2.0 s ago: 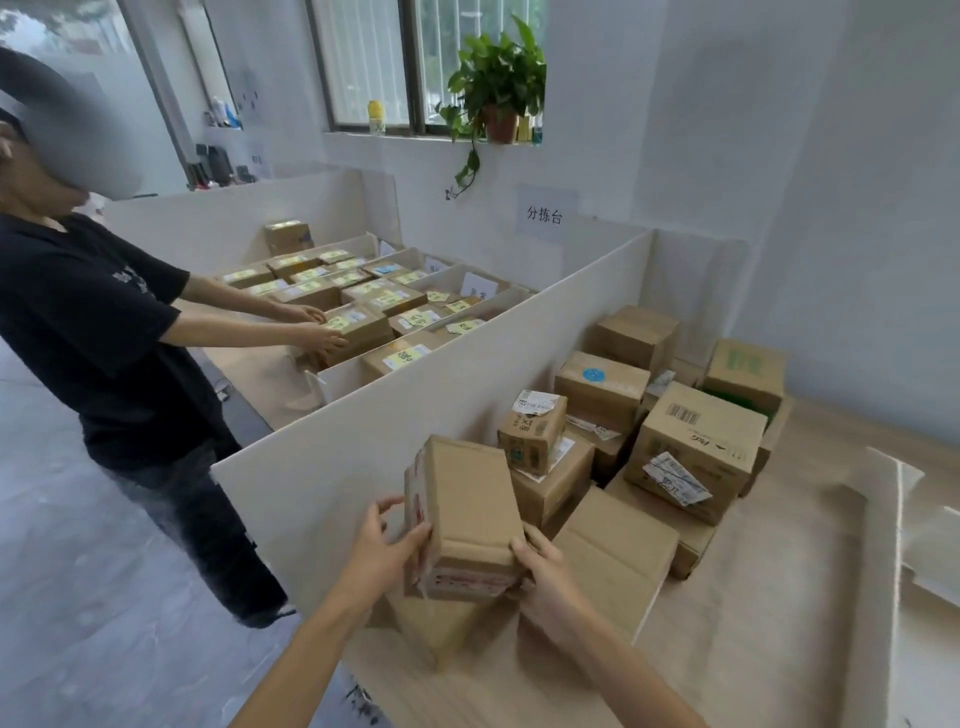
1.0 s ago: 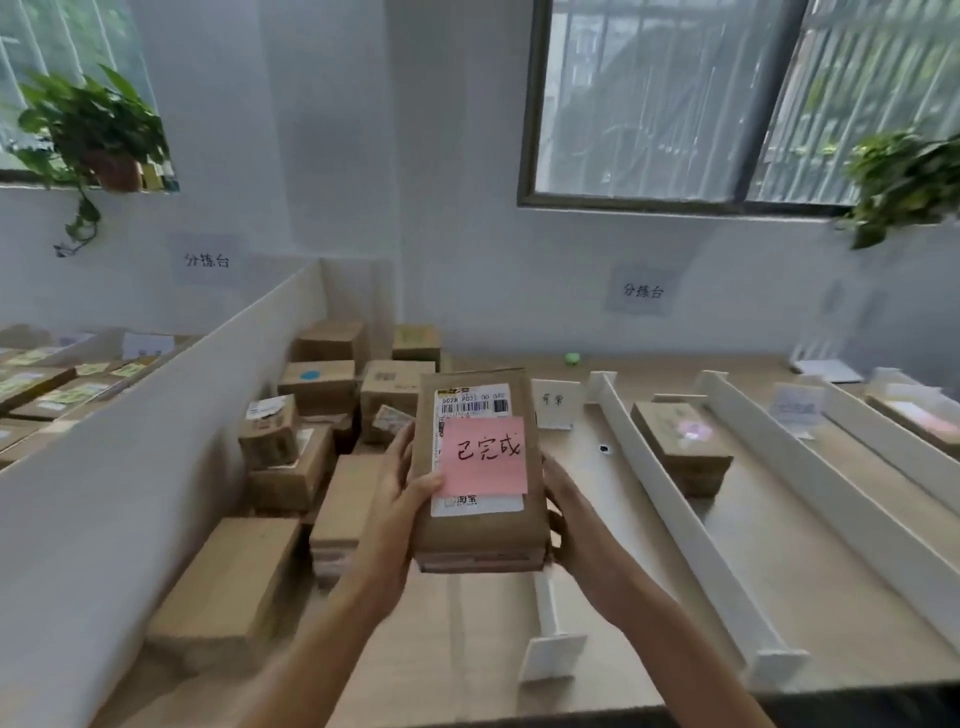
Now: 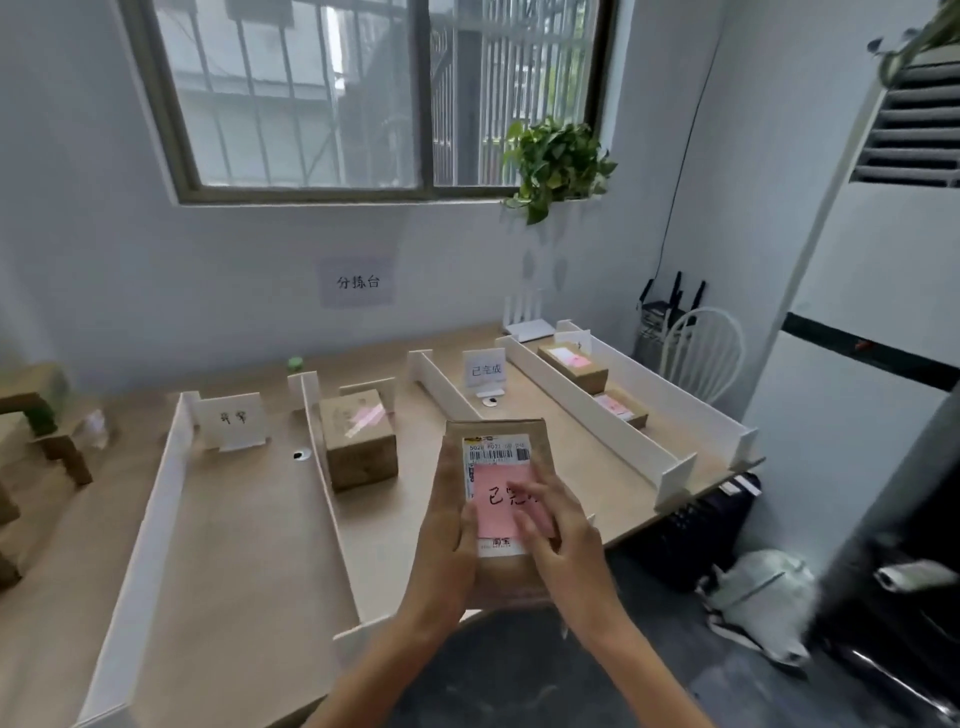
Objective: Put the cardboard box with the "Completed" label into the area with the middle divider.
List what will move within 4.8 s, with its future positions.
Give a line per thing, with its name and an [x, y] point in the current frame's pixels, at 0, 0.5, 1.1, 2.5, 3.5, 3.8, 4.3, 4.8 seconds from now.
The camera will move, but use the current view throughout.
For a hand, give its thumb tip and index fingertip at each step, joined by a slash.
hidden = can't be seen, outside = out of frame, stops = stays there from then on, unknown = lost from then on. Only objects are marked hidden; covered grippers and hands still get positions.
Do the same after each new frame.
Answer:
cardboard box with red-printed tape and pink Completed note over shipping label: [502, 507] [555, 387] [541, 378] [487, 397] stops
left hand: [490, 489]/[466, 432] [550, 385]/[550, 362] [539, 375]/[539, 365] [431, 400]/[427, 397] outside outside outside outside
right hand: [508, 510]/[501, 478] [558, 393]/[556, 366] [549, 368]/[539, 359] [483, 397]/[475, 399] [164, 575]/[147, 593] [12, 565]/outside outside outside

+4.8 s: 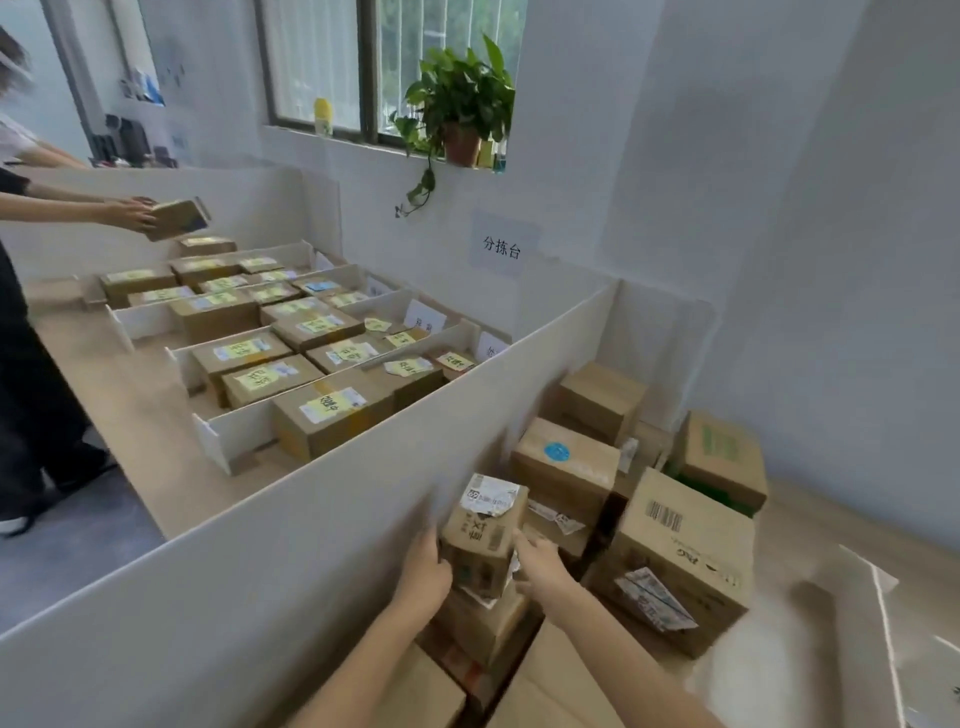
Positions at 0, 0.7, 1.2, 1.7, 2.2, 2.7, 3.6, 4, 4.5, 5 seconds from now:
small cardboard box with blue Completed note: [485, 533] [587, 542] outside hidden hidden hidden hidden hidden hidden hidden
left hand: [442, 560]/[446, 520] [582, 570]/[556, 518] outside unknown
right hand: [513, 530]/[515, 537] [652, 583]/[633, 553] unknown

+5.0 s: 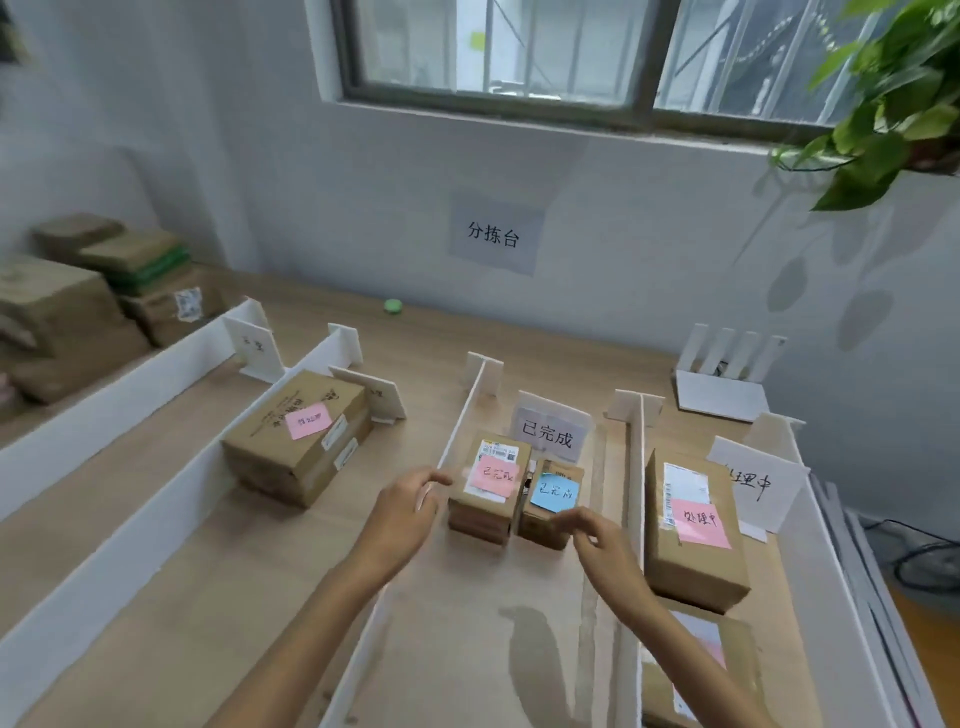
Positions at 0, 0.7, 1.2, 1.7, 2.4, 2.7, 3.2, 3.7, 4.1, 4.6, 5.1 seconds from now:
left hand: [429, 491]/[454, 479] outside outside outside outside outside outside outside outside outside outside
right hand: [575, 533]/[546, 522] [38, 685]/outside outside outside outside outside outside outside outside outside outside

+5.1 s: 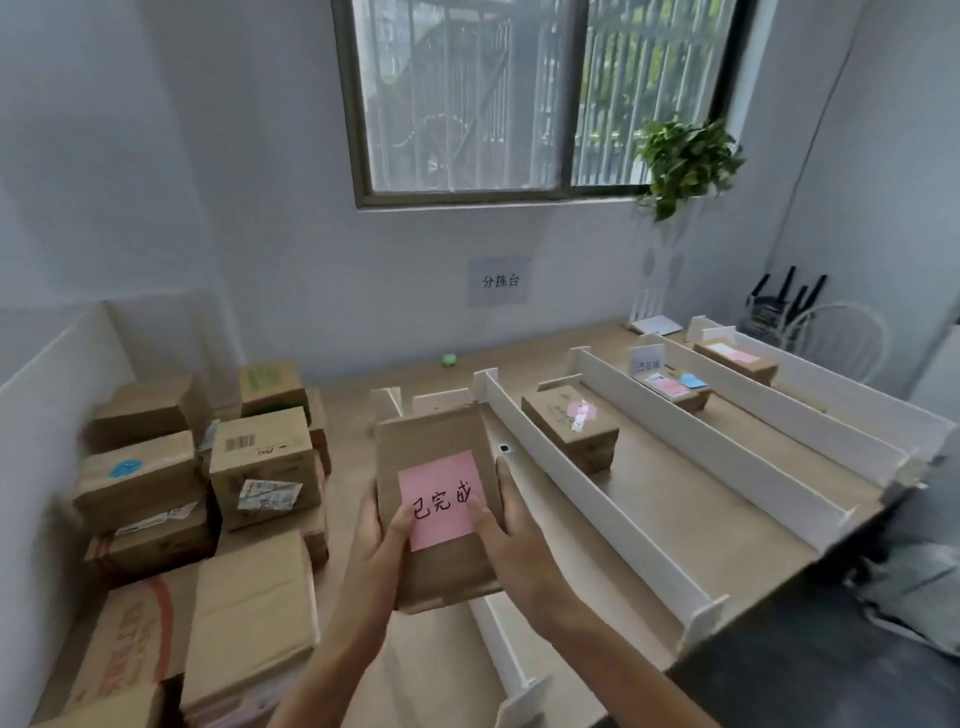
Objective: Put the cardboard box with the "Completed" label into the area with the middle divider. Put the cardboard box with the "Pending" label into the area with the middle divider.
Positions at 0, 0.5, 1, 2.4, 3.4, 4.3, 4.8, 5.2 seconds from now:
brown cardboard box with pink Completed note on plain face: [439, 506] [709, 495] outside [734, 419] [718, 428] stops
left hand: [419, 497]/[400, 462] [704, 480]/[706, 431] outside [734, 410]/[735, 398] [750, 423]/[722, 429] outside outside [188, 682]/[193, 669]
right hand: [466, 489]/[480, 449] [744, 499]/[737, 456] outside [748, 401]/[735, 400] [753, 406]/[732, 423] [600, 590]/[618, 606] [413, 552]/[420, 566] [355, 553]/[342, 556]

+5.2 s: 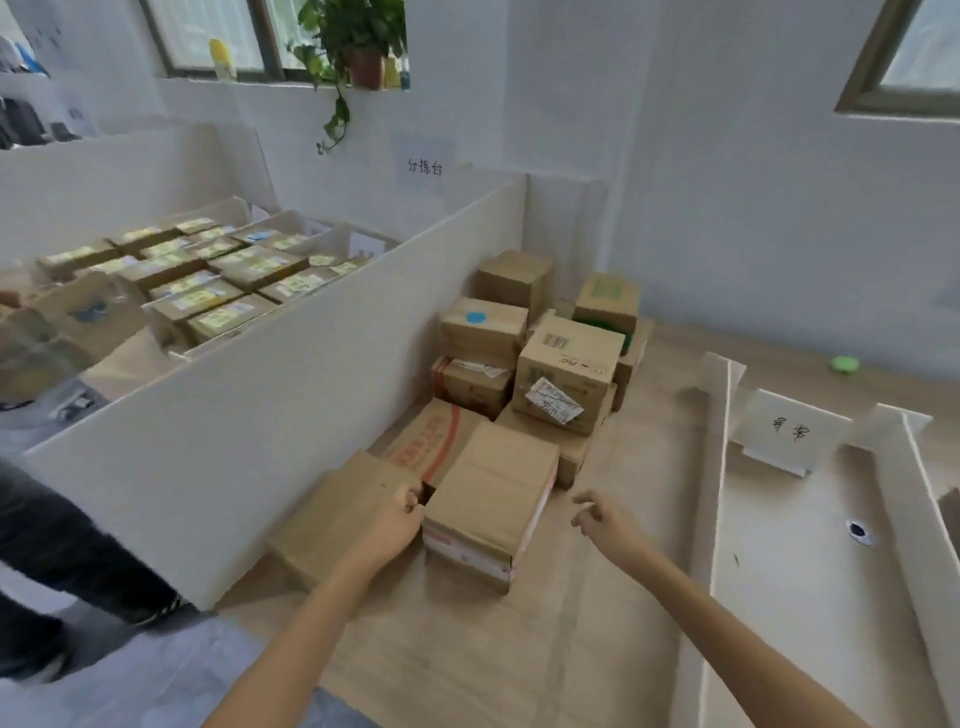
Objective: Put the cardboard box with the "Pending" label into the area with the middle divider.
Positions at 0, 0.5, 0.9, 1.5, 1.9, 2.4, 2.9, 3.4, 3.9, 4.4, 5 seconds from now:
large taped cardboard box with pink Pending note: [490, 503] [491, 506] [525, 440] [556, 421] [647, 448] outside outside outside outside outside outside
left hand: [420, 503]/[427, 498] [435, 495]/[448, 491] [446, 435]/[448, 417] [526, 429]/[510, 364] [595, 456]/[579, 347] outside outside outside outside outside outside
right hand: [585, 514]/[572, 505] [505, 530]/[518, 514] [563, 503]/[568, 465] [569, 396]/[570, 389] [726, 487]/[690, 469] outside unknown

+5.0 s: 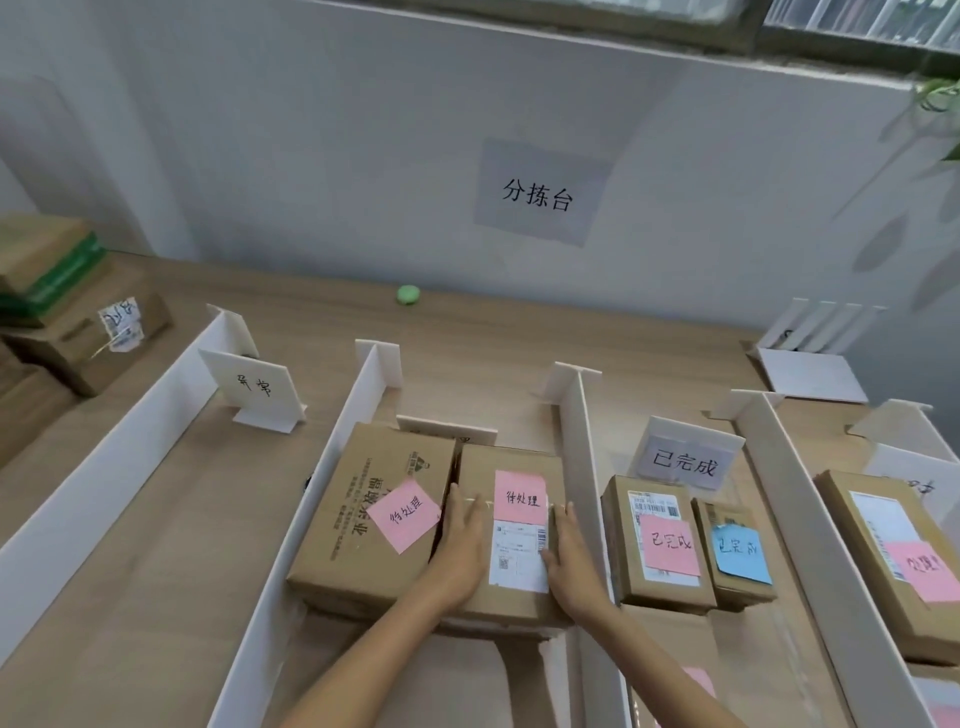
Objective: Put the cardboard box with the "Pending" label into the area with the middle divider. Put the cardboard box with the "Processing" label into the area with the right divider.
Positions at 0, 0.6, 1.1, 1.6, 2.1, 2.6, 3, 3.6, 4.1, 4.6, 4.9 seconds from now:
left hand: [483, 522]/[472, 484] [341, 715]/[359, 672] unknown
right hand: [546, 546]/[556, 498] [482, 699]/[458, 668] outside unknown

